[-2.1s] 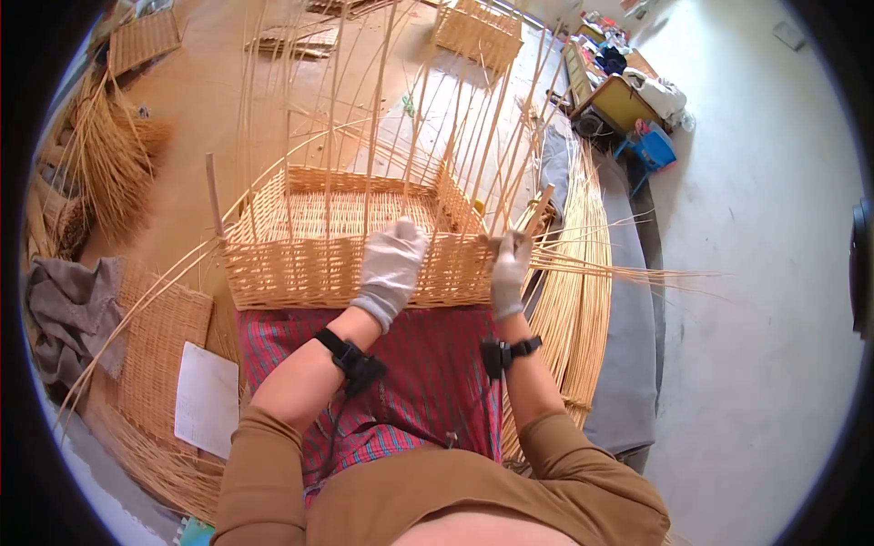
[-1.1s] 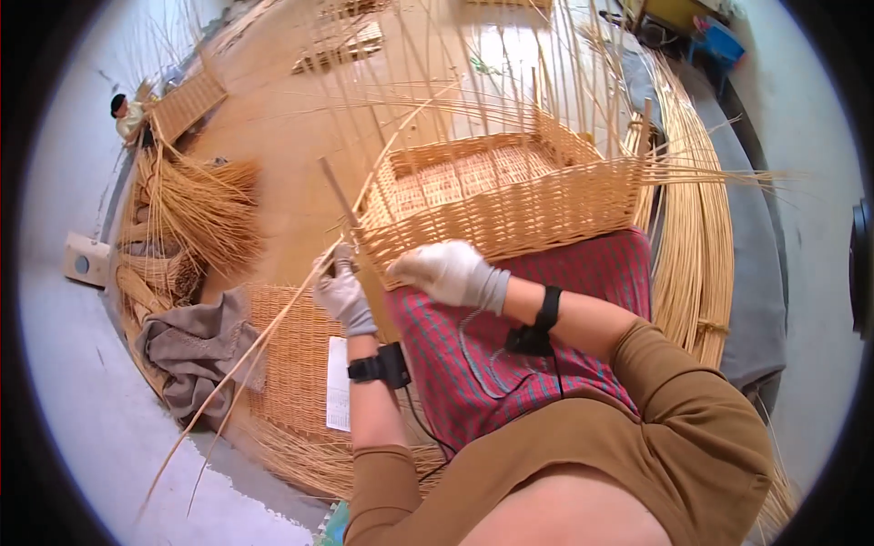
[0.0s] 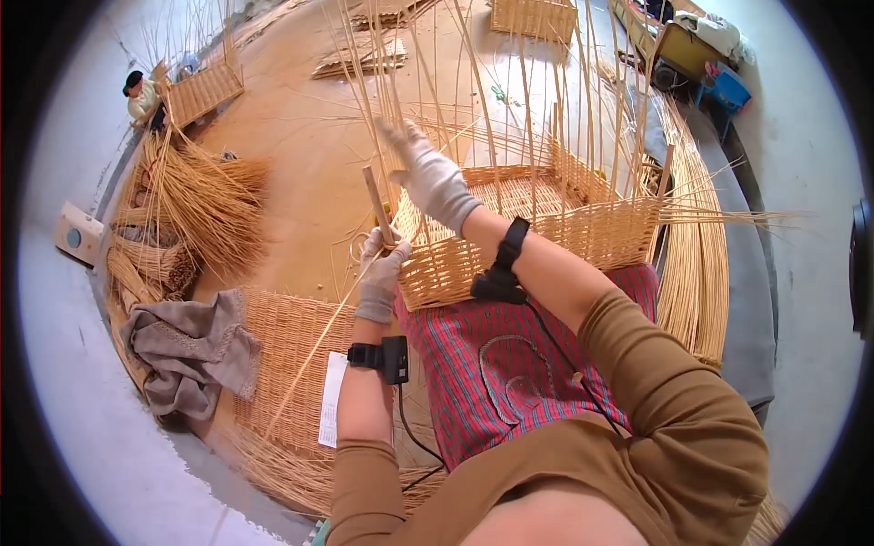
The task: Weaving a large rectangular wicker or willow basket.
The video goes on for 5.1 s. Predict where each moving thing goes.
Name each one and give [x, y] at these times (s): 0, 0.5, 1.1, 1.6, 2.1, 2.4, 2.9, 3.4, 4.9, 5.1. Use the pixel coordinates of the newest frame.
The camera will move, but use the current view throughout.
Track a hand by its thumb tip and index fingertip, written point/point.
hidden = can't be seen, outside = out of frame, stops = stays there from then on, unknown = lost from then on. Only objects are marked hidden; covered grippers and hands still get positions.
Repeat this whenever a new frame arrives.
unfinished rectangular wicker basket: [526, 235] [519, 233] [523, 234] [525, 232] [538, 224] [547, 227] [529, 228] [536, 221] [532, 231] [526, 234]
willow weaving strand: [389, 171] [554, 216] [581, 179] [671, 190] [717, 199] hidden hidden hidden hidden hidden
willow weaving strand: [439, 146] [439, 146] [439, 146] [439, 146] [439, 146] [439, 146] [420, 159] hidden [388, 112] [403, 162]
left hand: [407, 243]/[398, 238] [466, 227]/[459, 222] [524, 240]/[537, 203] [571, 228]/[587, 193] [610, 230]/[624, 201] [381, 231]/[362, 228] [378, 244]/[373, 238] [387, 258]/[380, 247] [405, 264]/[388, 251] [408, 262]/[388, 255]
right hand: [417, 171]/[405, 141] [530, 212]/[534, 202] [562, 172]/[570, 129] [634, 168]/[650, 150] [636, 192]/[645, 169] [461, 249]/[456, 219] [377, 195]/[406, 194] [394, 184]/[383, 174] [393, 151]/[378, 143] [417, 177]/[402, 195]

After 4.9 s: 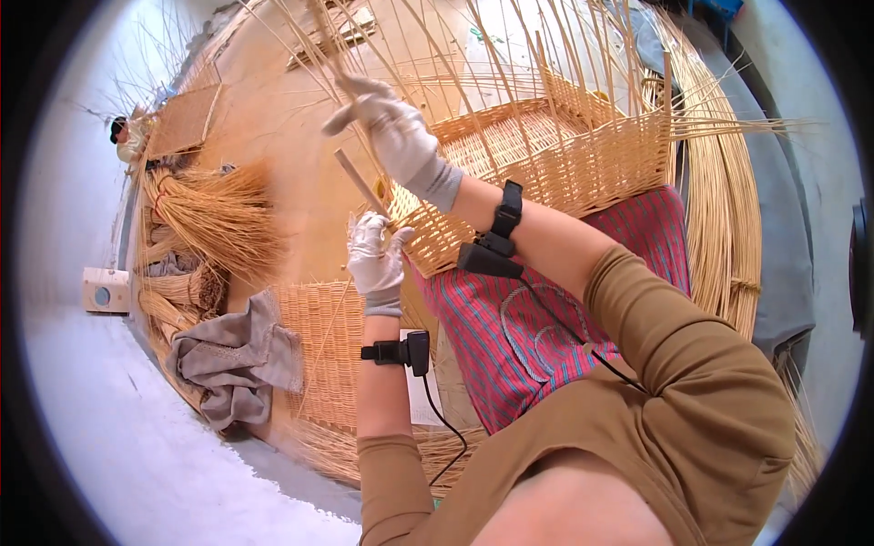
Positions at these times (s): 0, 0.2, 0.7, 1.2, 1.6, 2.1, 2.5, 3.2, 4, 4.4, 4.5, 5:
willow weaving strand: [341, 89] [373, 132] [506, 169] [532, 153] [491, 96] [568, 84] [618, 68] hidden hidden hidden hidden hidden
willow weaving strand: [329, 325] [329, 325] [329, 325] [329, 325] [329, 325] [329, 325] [329, 325] [346, 325] [395, 239] [533, 220] [356, 177] [509, 167]
left hand: [407, 231]/[386, 223] [409, 230]/[387, 227] [433, 233]/[400, 204] [450, 230]/[440, 184] [509, 205]/[502, 154] [552, 179]/[557, 131] [606, 162]/[603, 108] [407, 245]/[390, 238] [407, 217]/[394, 204] [404, 213]/[395, 203] [402, 209]/[395, 200] [433, 190]/[412, 178]
right hand: [351, 128]/[337, 124] [387, 145]/[378, 167] [497, 158]/[494, 163] [527, 137]/[526, 121] [510, 94]/[501, 69] [577, 80]/[575, 44] [610, 71]/[609, 57] [444, 261]/[410, 236] [421, 198]/[415, 205] [445, 200]/[435, 182] [401, 179]/[381, 141] [525, 146]/[524, 136]

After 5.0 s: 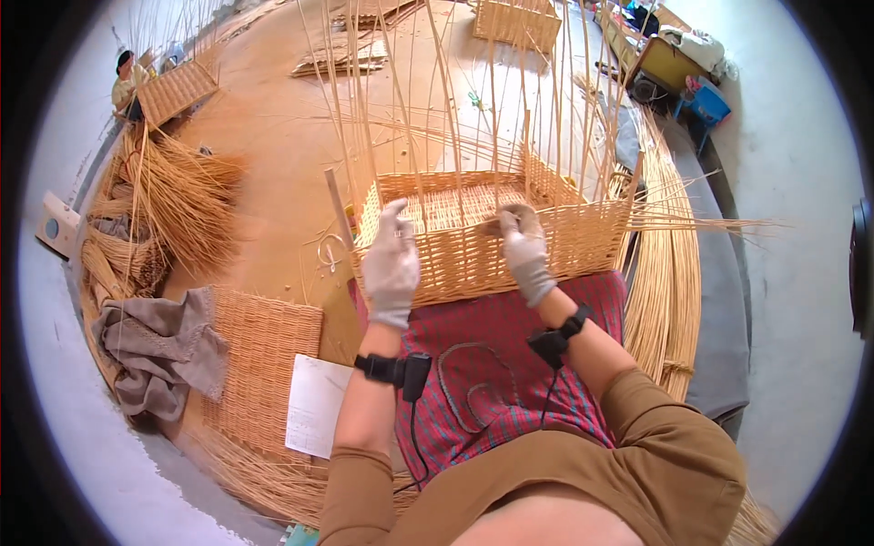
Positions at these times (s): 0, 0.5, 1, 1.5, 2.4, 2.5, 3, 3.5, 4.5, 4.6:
unfinished rectangular wicker basket: [485, 235] [495, 238] [490, 240] [497, 249] [486, 233] [480, 219] [449, 149] [461, 192] [487, 263] [489, 263]
tape measure: hidden hidden hidden hidden hidden hidden hidden [584, 373] [654, 304] [651, 303]
willow weaving strand: [505, 218] [579, 196] [619, 184] hidden hidden hidden hidden hidden hidden hidden
left hand: [404, 232]/[388, 216] [482, 237]/[486, 199] [534, 239]/[551, 200] [496, 302]/[494, 288] [461, 279]/[463, 274] [454, 266]/[453, 259] [431, 225]/[403, 209] [434, 270]/[425, 261] [483, 262]/[475, 246] [472, 245]/[460, 229]
right hand: [498, 211]/[499, 202] [530, 195]/[542, 159] [574, 179]/[577, 158] [541, 325]/[530, 317] [599, 319]/[593, 313] [601, 325]/[595, 318] [599, 338]/[595, 331] [578, 393]/[585, 376] [648, 310]/[649, 310] [644, 307]/[645, 303]

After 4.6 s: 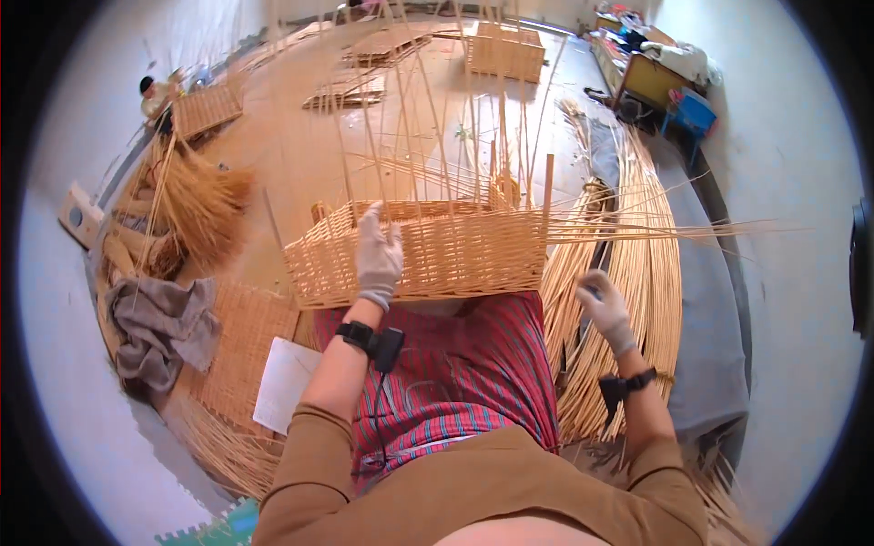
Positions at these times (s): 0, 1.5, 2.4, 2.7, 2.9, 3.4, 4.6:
tape measure: [590, 289] [459, 262] [539, 174] [574, 171] [579, 178] [563, 169] [537, 338]
left hand: [393, 225]/[384, 213] [414, 269]/[418, 269] [267, 202]/[269, 206] [262, 200]/[263, 194] [256, 206]/[257, 199] [252, 207]/[253, 202] [439, 372]/[441, 361]
right hand: [582, 292]/[584, 290] [455, 279]/[437, 239] [530, 176]/[536, 175] [563, 174]/[571, 175] [566, 175]/[571, 174] [563, 170]/[550, 162] [531, 332]/[526, 334]

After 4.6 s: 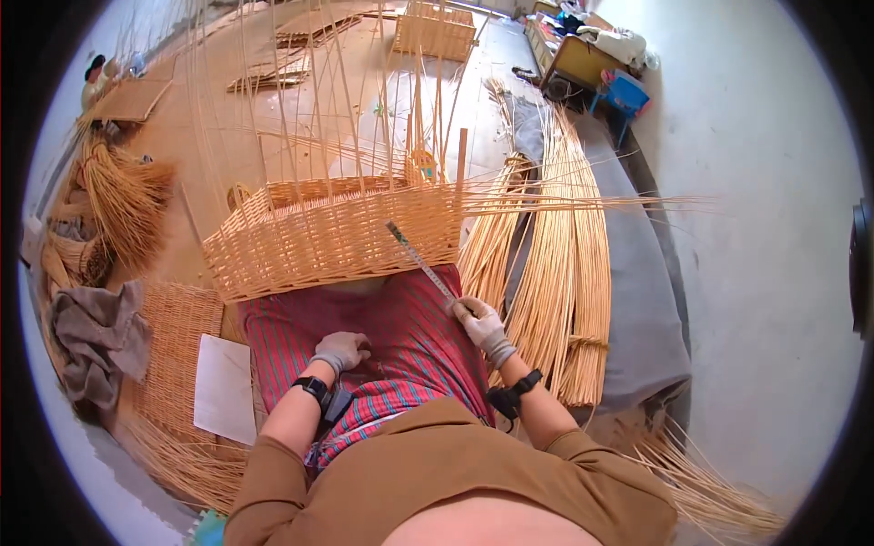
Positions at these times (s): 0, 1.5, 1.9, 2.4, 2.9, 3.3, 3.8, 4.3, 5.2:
unfinished rectangular wicker basket: [339, 236] [339, 236] [323, 200] [335, 156] [292, 139] [324, 172] [352, 205] [362, 202] [351, 207]
tape measure: [462, 311] [501, 318] [474, 343] [499, 351] [552, 299] [541, 114] [524, 158] [510, 149] [495, 168]
left hand: [366, 354]/[367, 342] [378, 313]/[378, 302] [448, 150]/[456, 118] [381, 118]/[380, 84] [115, 157]/[114, 127] [111, 188]/[134, 172] [181, 177]/[183, 153] [190, 141]/[215, 137] [185, 181]/[198, 178]
right hand: [455, 305]/[450, 307] [493, 302]/[486, 306] [481, 324]/[473, 329] [502, 334]/[499, 337] [561, 281]/[556, 279] [546, 85]/[546, 93] [515, 119]/[520, 125] [494, 120]/[499, 119] [487, 135]/[482, 142]

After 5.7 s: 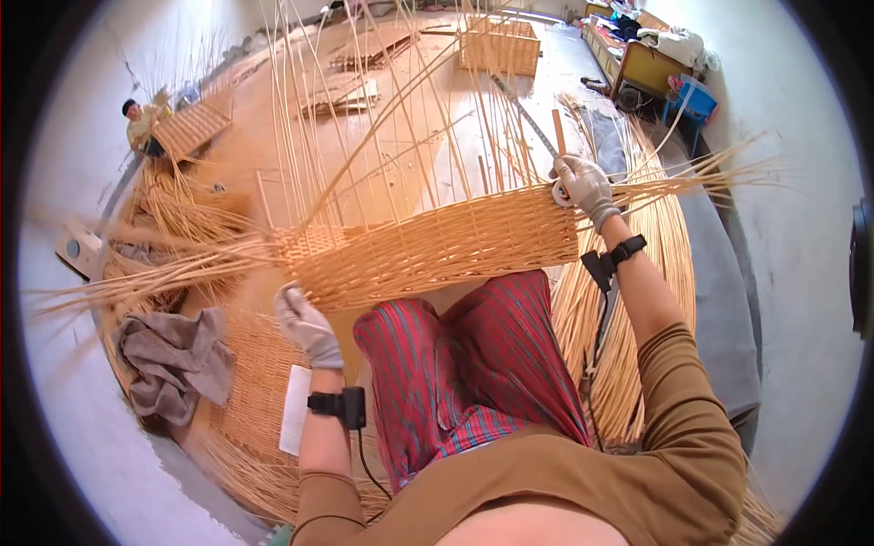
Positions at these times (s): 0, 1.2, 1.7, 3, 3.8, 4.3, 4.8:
unfinished rectangular wicker basket: [430, 243] [444, 251] [432, 254] [439, 257] [442, 261] [450, 265] [496, 264]
tape measure: [564, 192] [403, 236] [503, 211] [600, 183] [567, 176] [583, 211] [495, 368]
left hand: [291, 284]/[292, 278] [360, 226]/[364, 234] [484, 221]/[466, 196] [276, 267]/[268, 272] [273, 258]/[267, 274] [272, 260]/[258, 263] [500, 351]/[508, 336]
right hand: [560, 158]/[558, 165] [396, 235]/[397, 229] [494, 205]/[491, 202] [591, 170]/[589, 175] [556, 160]/[554, 176] [578, 183]/[572, 199] [495, 387]/[489, 382]

